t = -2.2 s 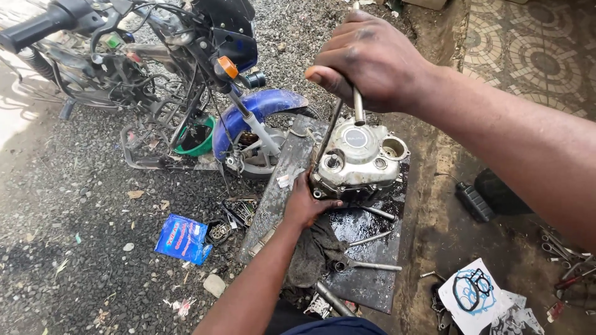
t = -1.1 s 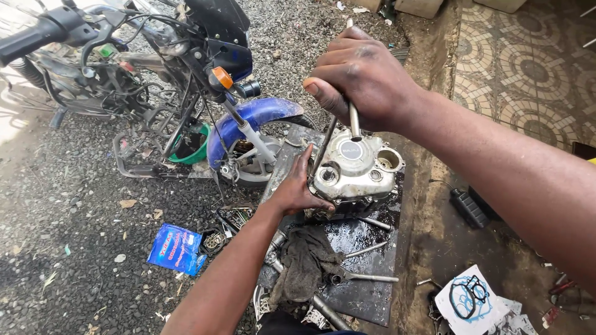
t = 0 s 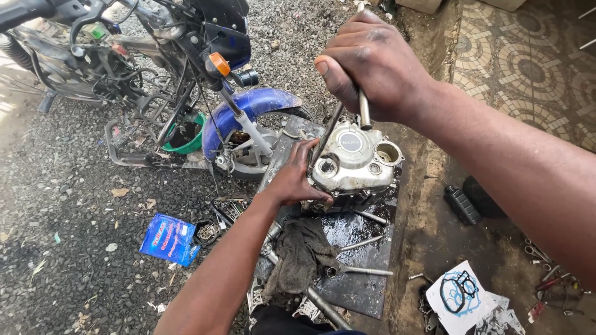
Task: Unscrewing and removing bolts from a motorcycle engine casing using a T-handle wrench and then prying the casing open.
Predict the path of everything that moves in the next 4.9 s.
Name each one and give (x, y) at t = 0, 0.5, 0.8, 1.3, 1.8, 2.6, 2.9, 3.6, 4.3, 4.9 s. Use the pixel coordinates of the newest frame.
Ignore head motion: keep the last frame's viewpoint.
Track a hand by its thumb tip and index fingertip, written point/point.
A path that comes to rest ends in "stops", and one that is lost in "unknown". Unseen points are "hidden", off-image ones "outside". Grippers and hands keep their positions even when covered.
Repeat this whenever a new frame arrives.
metal T-handle wrench: (336, 115) (335, 115) (332, 116) (334, 114) (333, 115) (331, 118) (332, 113) (354, 77) (328, 72) (322, 91)
left hand: (329, 204)/(318, 140) (331, 201)/(312, 141) (330, 199)/(311, 143) (331, 199)/(312, 143) (331, 197)/(311, 143) (331, 198)/(311, 144) (332, 198)/(312, 142) (325, 136)/(324, 129) (321, 143)/(319, 137) (327, 183)/(307, 133)
right hand: (319, 61)/(349, 83) (319, 60)/(349, 82) (316, 55)/(350, 80) (317, 53)/(350, 76) (318, 47)/(351, 75) (319, 35)/(346, 74) (316, 37)/(337, 81) (349, 42)/(401, 36) (343, 41)/(323, 26) (308, 71)/(332, 50)

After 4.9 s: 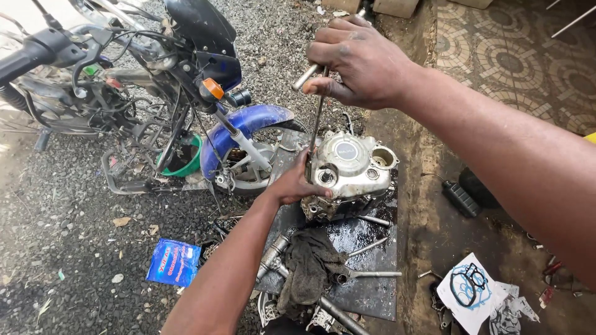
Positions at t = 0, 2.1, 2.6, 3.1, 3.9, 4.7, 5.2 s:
metal T-handle wrench: (319, 110) (324, 116) (355, 75) (469, 80) (434, 80) (426, 83) (415, 92)
left hand: (331, 193)/(306, 147) (344, 204)/(307, 151) (331, 155)/(326, 141) (406, 151)/(408, 144) (394, 142)/(395, 142) (390, 129)/(388, 135) (390, 133)/(387, 133)
right hand: (306, 94)/(324, 71) (286, 55)/(315, 55) (356, 22)/(376, 32) (510, 33)/(504, 28) (464, 45)/(457, 38) (464, 50)/(453, 48) (437, 65)/(418, 57)

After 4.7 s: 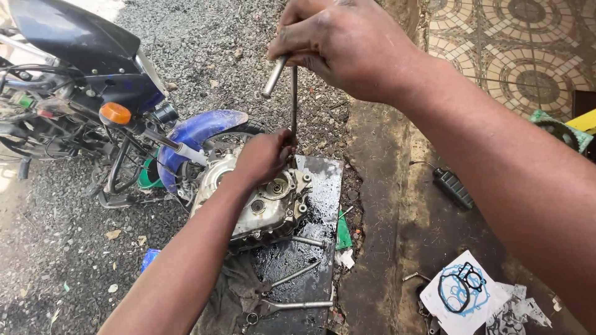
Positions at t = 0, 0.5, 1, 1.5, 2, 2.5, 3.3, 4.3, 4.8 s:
metal T-handle wrench: (294, 93) (286, 105) (285, 108) (283, 118) (281, 124) (303, 123) (272, 160) (254, 207) (226, 170)
left hand: (290, 145)/(292, 151) (289, 150)/(289, 149) (238, 160)/(234, 149) (235, 158)/(227, 147) (237, 160)/(233, 146) (238, 164)/(225, 145) (281, 218)/(279, 209) (213, 182)/(208, 184) (216, 185)/(206, 171)
right hand: (284, 58)/(272, 57) (263, 81)/(241, 71) (243, 71)/(285, 68) (240, 71)/(287, 69) (228, 66)/(285, 72) (244, 48)/(306, 63) (220, 137)/(274, 119) (184, 185)/(236, 148) (216, 185)/(259, 154)

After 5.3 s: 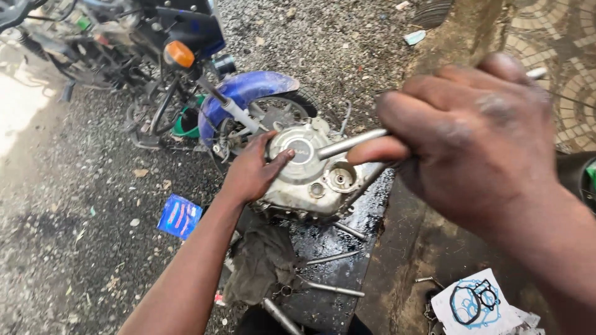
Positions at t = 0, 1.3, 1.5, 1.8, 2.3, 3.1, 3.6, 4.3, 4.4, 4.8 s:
metal T-handle wrench: (377, 172) (424, 172) (453, 164) (447, 166) (432, 172) (496, 218) (462, 291) (465, 299) (459, 302) (474, 320)
dirty dark grey rag: (259, 261) (263, 267) (267, 259) (207, 245) (231, 235) (238, 234) (252, 278) stops
small metal bolt: hidden hidden hidden hidden hidden hidden (280, 245) (340, 177) (346, 173) (365, 177)
left hand: (292, 152)/(277, 133) (251, 277)/(252, 249) (259, 282)/(263, 263) (189, 232)/(192, 229) (249, 289)/(261, 277) (278, 281)/(276, 268) (291, 249)/(290, 243) (328, 179)/(335, 183) (334, 173)/(345, 182) (367, 180)/(370, 178)
right hand: (350, 144)/(400, 133) (431, 147)/(452, 142) (488, 130)/(477, 129) (504, 141)/(491, 130) (438, 152)/(447, 141) outside (569, 308)/(559, 301) (556, 316)/(548, 320) (553, 326)/(546, 326) outside

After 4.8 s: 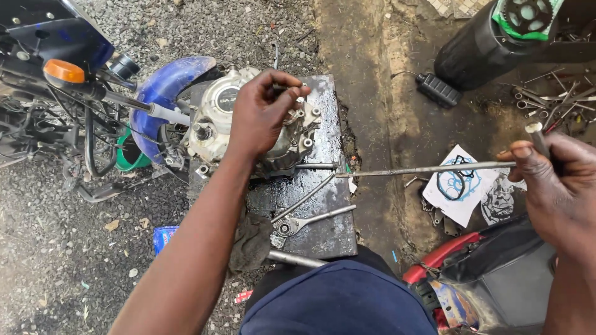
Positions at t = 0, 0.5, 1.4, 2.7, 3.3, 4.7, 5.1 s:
metal T-handle wrench: (442, 168) (439, 142) (419, 137) (437, 142) (436, 42) (302, 2) outside
small metal bolt: (292, 88) (277, 66) hidden hidden hidden hidden hidden
left hand: (296, 91)/(297, 87) (279, 78)/(282, 71) (262, 102)/(270, 117) (301, 96)/(300, 92) (299, 103)/(302, 99) (312, 97)/(307, 91) (313, 89)/(303, 90)
right hand: (516, 145)/(511, 156) (511, 117)/(503, 124) (478, 117)/(474, 123) (497, 126)/(491, 127) outside/(502, 4) outside outside

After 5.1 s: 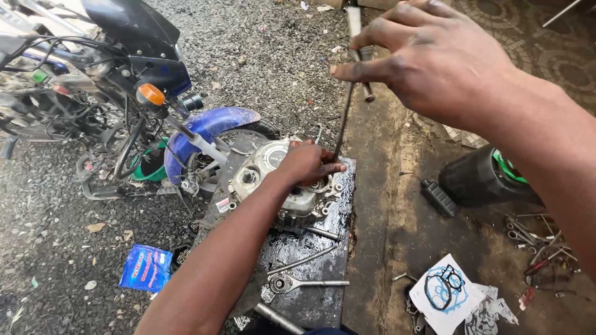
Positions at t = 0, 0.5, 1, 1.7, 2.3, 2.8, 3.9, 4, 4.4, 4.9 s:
metal T-handle wrench: (346, 107) (367, 102) (379, 100) (381, 108) (385, 112) (375, 120) (381, 118) (371, 112) (380, 119) (352, 105)
left hand: (345, 170)/(334, 168) (383, 101)/(380, 106) (381, 113)/(367, 134) (378, 127)/(365, 146) (379, 133)/(364, 152) (367, 140)/(359, 154) (371, 142)/(362, 154) (369, 139)/(361, 148) (366, 144)/(360, 151) (357, 140)/(350, 150)
right hand: (382, 74)/(334, 74) (364, 81)/(396, 57) (395, 57)/(415, 75) (382, 51)/(412, 65) (391, 64)/(425, 86) (382, 79)/(413, 102) (423, 43)/(428, 64) (415, 77)/(409, 85) (371, 71)/(416, 87) (405, 70)/(374, 40)

